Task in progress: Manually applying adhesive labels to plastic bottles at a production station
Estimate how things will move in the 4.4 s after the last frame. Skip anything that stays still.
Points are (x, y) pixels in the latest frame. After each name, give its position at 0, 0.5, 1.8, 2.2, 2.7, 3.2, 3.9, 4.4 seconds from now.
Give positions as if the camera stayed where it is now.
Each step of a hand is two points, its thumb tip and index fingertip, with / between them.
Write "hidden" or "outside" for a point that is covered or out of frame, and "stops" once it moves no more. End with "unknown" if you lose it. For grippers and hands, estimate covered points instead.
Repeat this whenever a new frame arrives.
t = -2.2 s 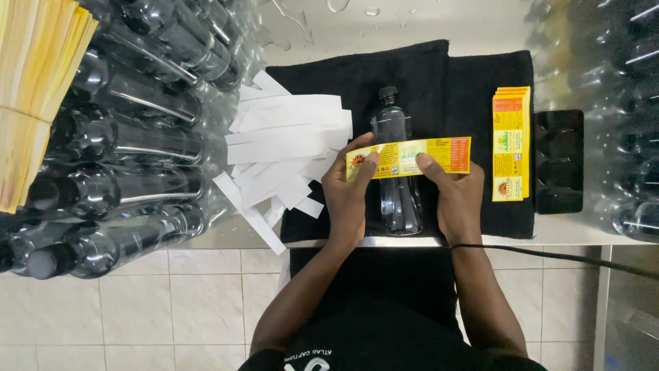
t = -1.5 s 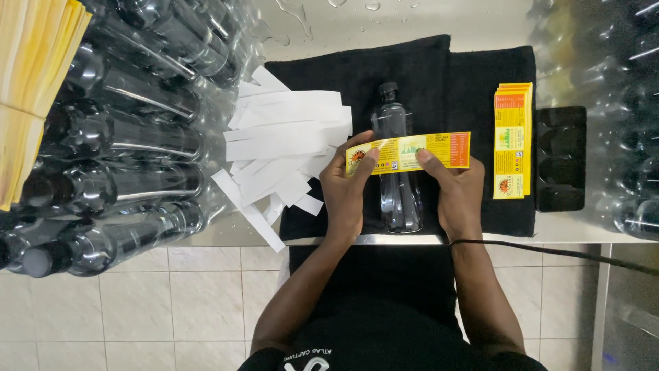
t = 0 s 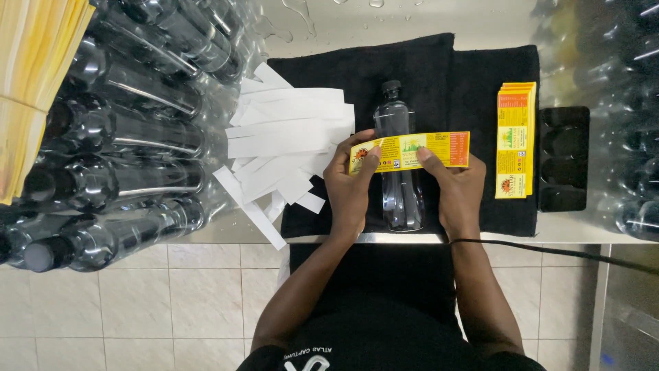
clear plastic bottle with black cap: (398, 159) (398, 161) (398, 229) (387, 226) (385, 234) (381, 223) (388, 214) (393, 202)
yellow adhesive label: (410, 151) (409, 149) (394, 229) (387, 225) (390, 234) (381, 222) (385, 209) (404, 218)
left hand: (381, 152)/(371, 134) (384, 152)/(372, 135) (370, 220)/(381, 182) (349, 191)/(376, 170) (339, 202)/(393, 174) (318, 209)/(401, 174) (334, 222)/(411, 186) (403, 224)/(397, 169)
right hand: (421, 151)/(430, 145) (414, 160)/(427, 150) (398, 229)/(445, 215) (390, 229)/(432, 215) (391, 245)/(426, 224) (383, 255)/(420, 220) (390, 244)/(431, 215) (390, 258)/(414, 208)

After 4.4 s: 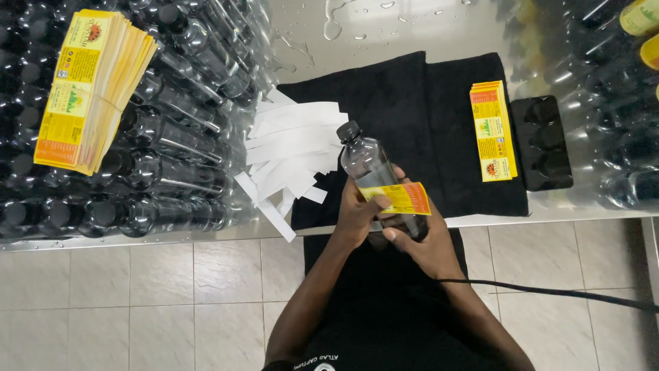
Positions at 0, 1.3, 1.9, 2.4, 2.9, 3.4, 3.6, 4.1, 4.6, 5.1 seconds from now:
clear plastic bottle with black cap: (379, 181) (382, 179) (380, 179) (377, 179) (376, 180) (380, 179) (386, 182) (390, 185) (399, 181) (397, 179)
yellow adhesive label: (392, 199) (387, 187) (386, 184) (386, 184) (387, 185) (385, 183) (391, 187) (394, 193) (402, 191) (401, 189)
left hand: (390, 200)/(383, 158) (407, 198)/(382, 155) (419, 199)/(388, 155) (414, 189)/(387, 152) (396, 182)/(382, 149) (387, 192)/(385, 155) (394, 198)/(381, 154) (400, 203)/(388, 155) (409, 199)/(391, 152) (405, 196)/(388, 147)
right hand: (382, 233)/(404, 193) (389, 217)/(420, 188) (395, 213)/(425, 186) (398, 210)/(422, 188) (398, 208)/(419, 188) (393, 220)/(417, 186) (408, 199)/(414, 175) (413, 190)/(412, 183) (432, 187)/(428, 186) (424, 191)/(424, 180)

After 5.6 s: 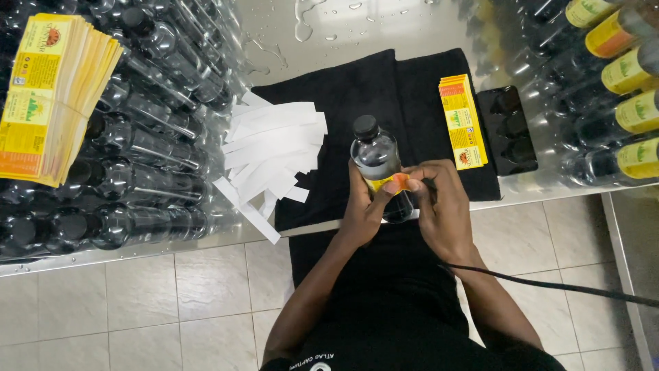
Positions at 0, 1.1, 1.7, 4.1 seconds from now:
yellow adhesive label: (386, 180) (368, 186) (373, 183) hidden
left hand: (390, 183)/(371, 143) (367, 187)/(355, 152) (392, 203)/(370, 153) (358, 214)/(346, 190)
right hand: (415, 181)/(411, 176) (376, 226)/(403, 169) (383, 223)/(414, 170) unknown

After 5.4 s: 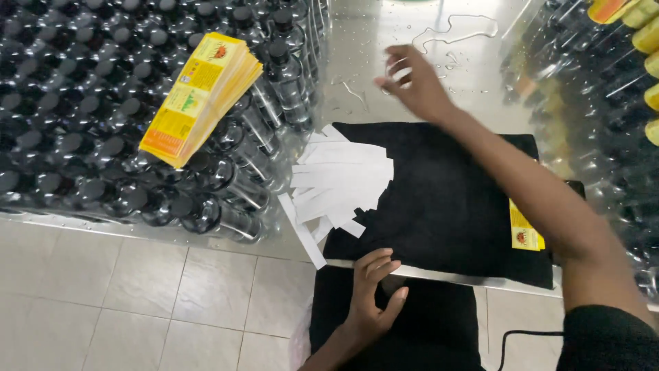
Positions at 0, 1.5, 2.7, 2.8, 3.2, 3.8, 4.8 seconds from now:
yellow adhesive label: hidden hidden (524, 205) (527, 203) (485, 237) (478, 254) (458, 276)
left hand: (404, 289)/(398, 263) (428, 284)/(425, 256) (460, 283)/(470, 269) (464, 282)/(475, 267) (467, 253)/(444, 210) (464, 239)/(463, 238) (437, 245)/(437, 256)
right hand: (381, 77)/(391, 49) (433, 200)/(465, 171) (518, 239)/(524, 229) (523, 238)/(528, 230) (522, 261)/(530, 253) (602, 197)/(602, 185) (648, 251)/(627, 239)

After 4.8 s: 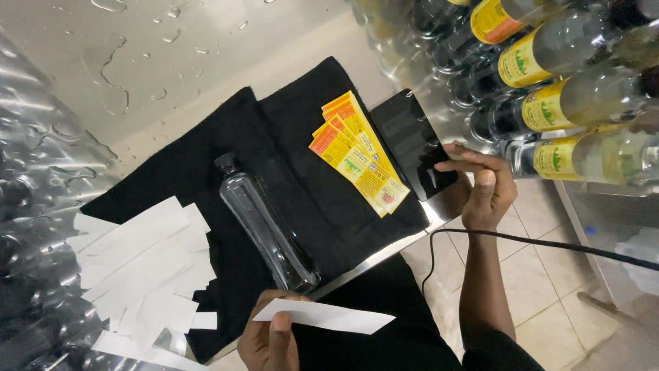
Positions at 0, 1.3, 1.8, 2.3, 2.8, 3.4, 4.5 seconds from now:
yellow adhesive label: (324, 316) (327, 332) (306, 369) (330, 330) (343, 353) (301, 347) (286, 271)
white backing paper strip: hidden hidden hidden (325, 280) (293, 300) (294, 330) (148, 252)
left hand: (282, 306)/(298, 298) (293, 359)/(315, 338) outside/(267, 360) (296, 358)/(290, 342) outside/(205, 370) outside (94, 352)/(76, 338)
right hand: (485, 177)/(466, 156) (324, 328)/(319, 298) outside/(287, 356) (346, 299)/(345, 289) (369, 333)/(359, 311) (342, 352)/(346, 319) (373, 295)/(366, 273)

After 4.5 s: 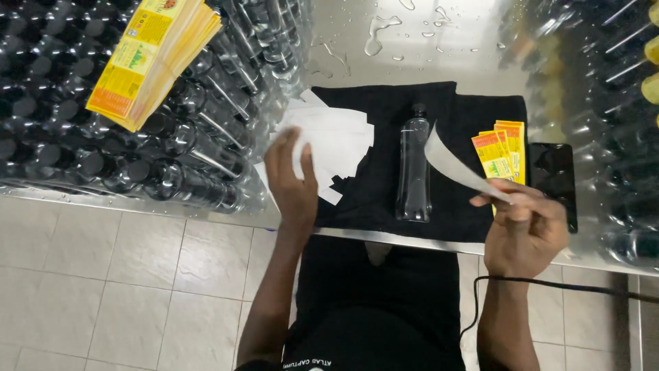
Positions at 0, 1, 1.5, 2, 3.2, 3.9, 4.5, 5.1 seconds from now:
yellow adhesive label: (458, 170) (387, 150) (418, 165) (429, 173) (427, 165) stops
left hand: (306, 146)/(305, 132) (364, 152)/(360, 147) (396, 163)/(389, 159) (410, 168)/(401, 167) (406, 157)/(400, 150) stops
right hand: (522, 210)/(516, 202) (399, 206)/(434, 169) (424, 198)/(442, 180) (448, 172)/(450, 176) (448, 165)/(451, 166) (449, 161)/(452, 166) (444, 162)/(450, 167) (442, 163)/(451, 164)

